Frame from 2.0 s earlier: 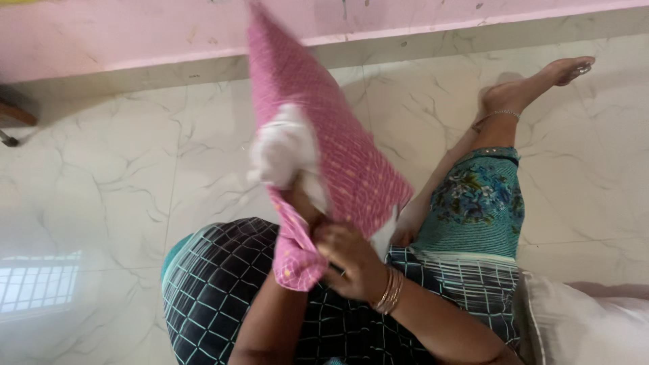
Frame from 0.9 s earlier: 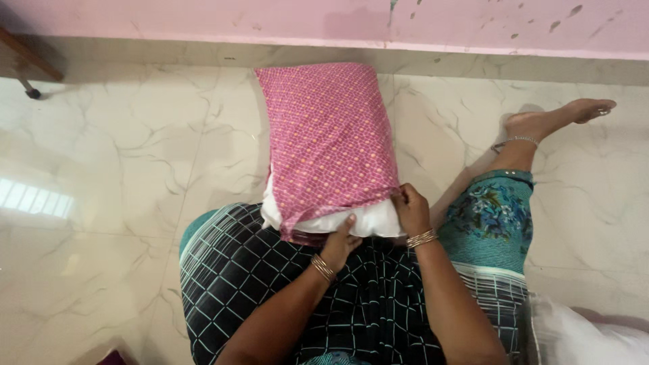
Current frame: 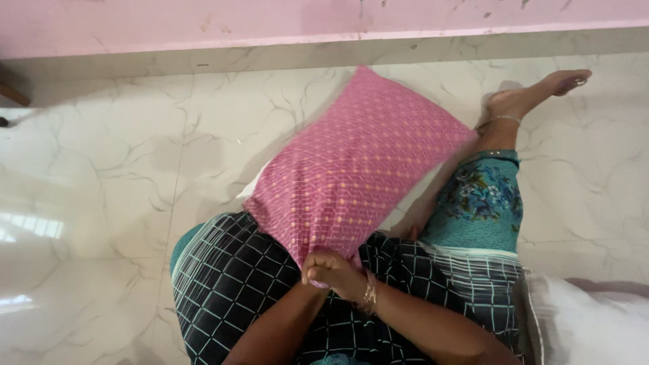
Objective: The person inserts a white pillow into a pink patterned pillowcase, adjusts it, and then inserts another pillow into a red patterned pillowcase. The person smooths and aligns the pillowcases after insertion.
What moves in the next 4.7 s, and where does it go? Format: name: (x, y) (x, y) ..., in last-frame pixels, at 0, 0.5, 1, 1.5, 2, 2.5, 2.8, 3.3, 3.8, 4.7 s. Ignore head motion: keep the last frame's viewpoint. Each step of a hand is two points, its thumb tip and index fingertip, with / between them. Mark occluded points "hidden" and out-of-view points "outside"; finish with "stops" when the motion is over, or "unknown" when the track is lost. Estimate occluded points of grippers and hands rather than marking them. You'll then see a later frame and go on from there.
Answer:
pink patterned pillowcase: (350, 167) (366, 159) (353, 146) (367, 149) (378, 140) (376, 144) (374, 145) (371, 143) (356, 143) (354, 136)
white pillow: (253, 185) (310, 221) (321, 220) (338, 228) (381, 226) (382, 224) (422, 234) (429, 220) (351, 227) (305, 198)
left hand: (334, 230)/(343, 228) (298, 197)/(301, 195) (313, 200)/(316, 195) (361, 232)/(357, 237) (327, 217)/(317, 195) (307, 192)/(306, 197) (302, 203)/(296, 207) (331, 232)/(330, 221) (291, 203)/(283, 201) (357, 203)/(357, 192)
right hand: (307, 275)/(308, 284) (348, 231)/(344, 235) (341, 231)/(344, 222) (360, 227)/(369, 234) (440, 191)/(442, 203) (331, 245)/(327, 228) (366, 210)/(374, 194) (362, 217)/(368, 207) (406, 212)/(411, 194) (381, 222)/(390, 196)

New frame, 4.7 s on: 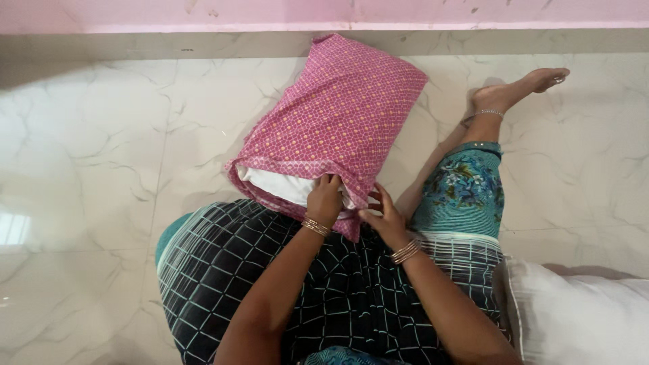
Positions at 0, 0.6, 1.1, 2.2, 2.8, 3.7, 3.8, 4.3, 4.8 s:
pink patterned pillowcase: (337, 124) (341, 121) (348, 127) (355, 130) (357, 134) (355, 139) (362, 146) (369, 186) (357, 168)
white pillow: (286, 187) (287, 193) (306, 205) (344, 205) (342, 192) (338, 175) (373, 173) hidden hidden
left hand: (338, 192)/(339, 181) (345, 210)/(339, 195) (365, 214)/(360, 212) (308, 216)/(305, 210) (318, 222)/(321, 212) (283, 183)/(286, 185) (259, 168)/(258, 167) (216, 151)/(223, 157) (239, 161)/(237, 159)
right hand: (362, 211)/(372, 186) (354, 223)/(360, 229) (383, 203)/(377, 203) (344, 228)/(342, 210) (420, 192)/(417, 182) (392, 199)/(402, 201) (419, 199)/(431, 201) (503, 187)/(492, 170) (468, 158)/(457, 146)

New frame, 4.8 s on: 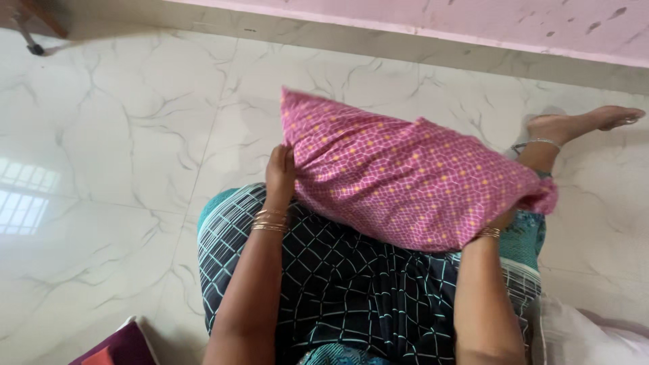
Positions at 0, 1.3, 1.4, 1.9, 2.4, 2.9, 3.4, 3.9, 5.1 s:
pink patterned pillowcase: (406, 177) (387, 145) (381, 142) (375, 137) (370, 141) (384, 151) (383, 146) (367, 140) (391, 161)
left hand: (292, 153)/(289, 152) (267, 157)/(274, 159) (255, 158)/(262, 156) (306, 158)/(312, 164) (339, 166)/(338, 176) (356, 184)/(356, 192) (362, 208)/(356, 208) (305, 183)/(299, 183) (370, 185)/(355, 160)
right hand: (523, 184)/(510, 170) (423, 211)/(479, 185) (418, 214)/(473, 186) (410, 206)/(439, 198) (377, 229)/(395, 213) (361, 232)/(372, 223) (384, 208)/(382, 198) (404, 189)/(423, 176) (383, 203)/(387, 208)

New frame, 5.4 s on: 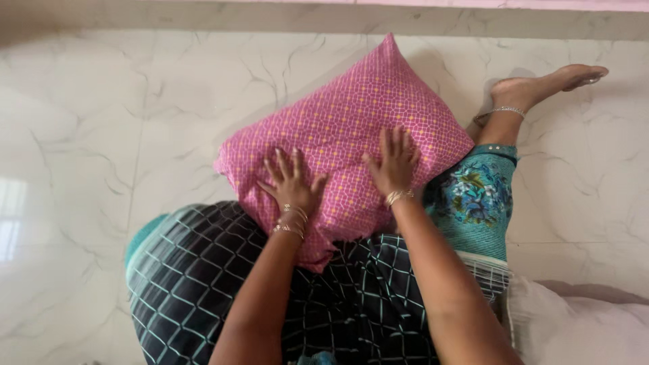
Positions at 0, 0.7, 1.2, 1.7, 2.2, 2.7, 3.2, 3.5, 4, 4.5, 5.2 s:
pink patterned pillowcase: (343, 152) (345, 149) (354, 131) (373, 197) (335, 188) (352, 205) (340, 211) (366, 215) (354, 201) (333, 156) (345, 163)
left hand: (327, 172)/(298, 149) (274, 157)/(248, 162) (265, 145)/(265, 138) (240, 207)/(243, 195) (224, 199)/(227, 184) (166, 196)/(188, 192) (157, 196)/(186, 191) (271, 207)/(262, 189) (234, 189)/(239, 173) (243, 177)/(233, 173) (247, 191)/(248, 190)
right hand: (363, 154)/(384, 128) (406, 151)/(435, 142) (325, 230)/(332, 206) (280, 260)/(284, 221) (477, 156)/(489, 155) (288, 237)/(304, 195) (437, 189)/(455, 177) (301, 262)/(322, 212) (314, 248)/(324, 218) (306, 215)/(305, 201) (394, 175)/(420, 160)

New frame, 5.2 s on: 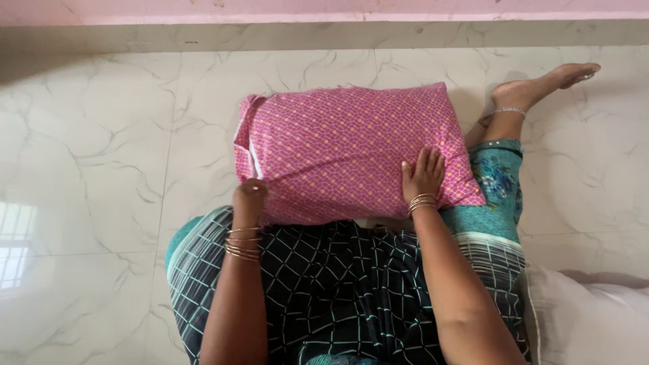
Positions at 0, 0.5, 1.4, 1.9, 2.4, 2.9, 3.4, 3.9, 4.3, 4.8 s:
pink patterned pillowcase: (355, 152) (328, 150) (322, 141) (332, 140) (323, 138) (326, 133) (349, 176) (336, 170) (341, 172) (342, 175)
left hand: (263, 185)/(264, 184) (206, 181)/(202, 175) (306, 157)/(280, 139) (305, 155)/(284, 156) (254, 131)/(215, 126) (229, 133)/(224, 125) (198, 175)/(198, 169) (158, 174)/(178, 156) (175, 174)/(199, 158) (179, 176)/(197, 162)
right hand: (401, 161)/(425, 145) (335, 191)/(343, 165) (367, 164)/(389, 142) (384, 160)/(404, 142) (404, 137)/(437, 123) (418, 146)/(425, 134) (472, 165)/(492, 138) (451, 158)/(489, 148) (255, 218)/(260, 186) (322, 204)/(320, 191)

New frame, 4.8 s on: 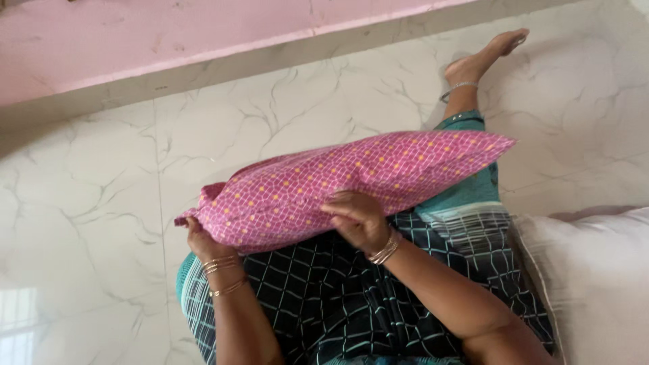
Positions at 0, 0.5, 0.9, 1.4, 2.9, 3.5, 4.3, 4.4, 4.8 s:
pink patterned pillowcase: (340, 186) (331, 180) (342, 177) (345, 177) (308, 160) (305, 165) (318, 140) (340, 175) (339, 165)
left hand: (187, 218)/(202, 201) (187, 206)/(201, 191) (190, 206)/(214, 190) (224, 204)/(226, 196) (289, 185)/(256, 168) (247, 182)/(216, 190) (195, 197)/(191, 183) (186, 203)/(204, 193) (249, 199)/(217, 201)
right hand: (327, 216)/(323, 205) (443, 127)/(455, 113) (335, 185)/(339, 151) (424, 149)/(463, 130) (345, 187)/(347, 168) (402, 151)/(408, 151) (428, 142)/(434, 131) (420, 144)/(415, 136) (426, 165)/(435, 156)

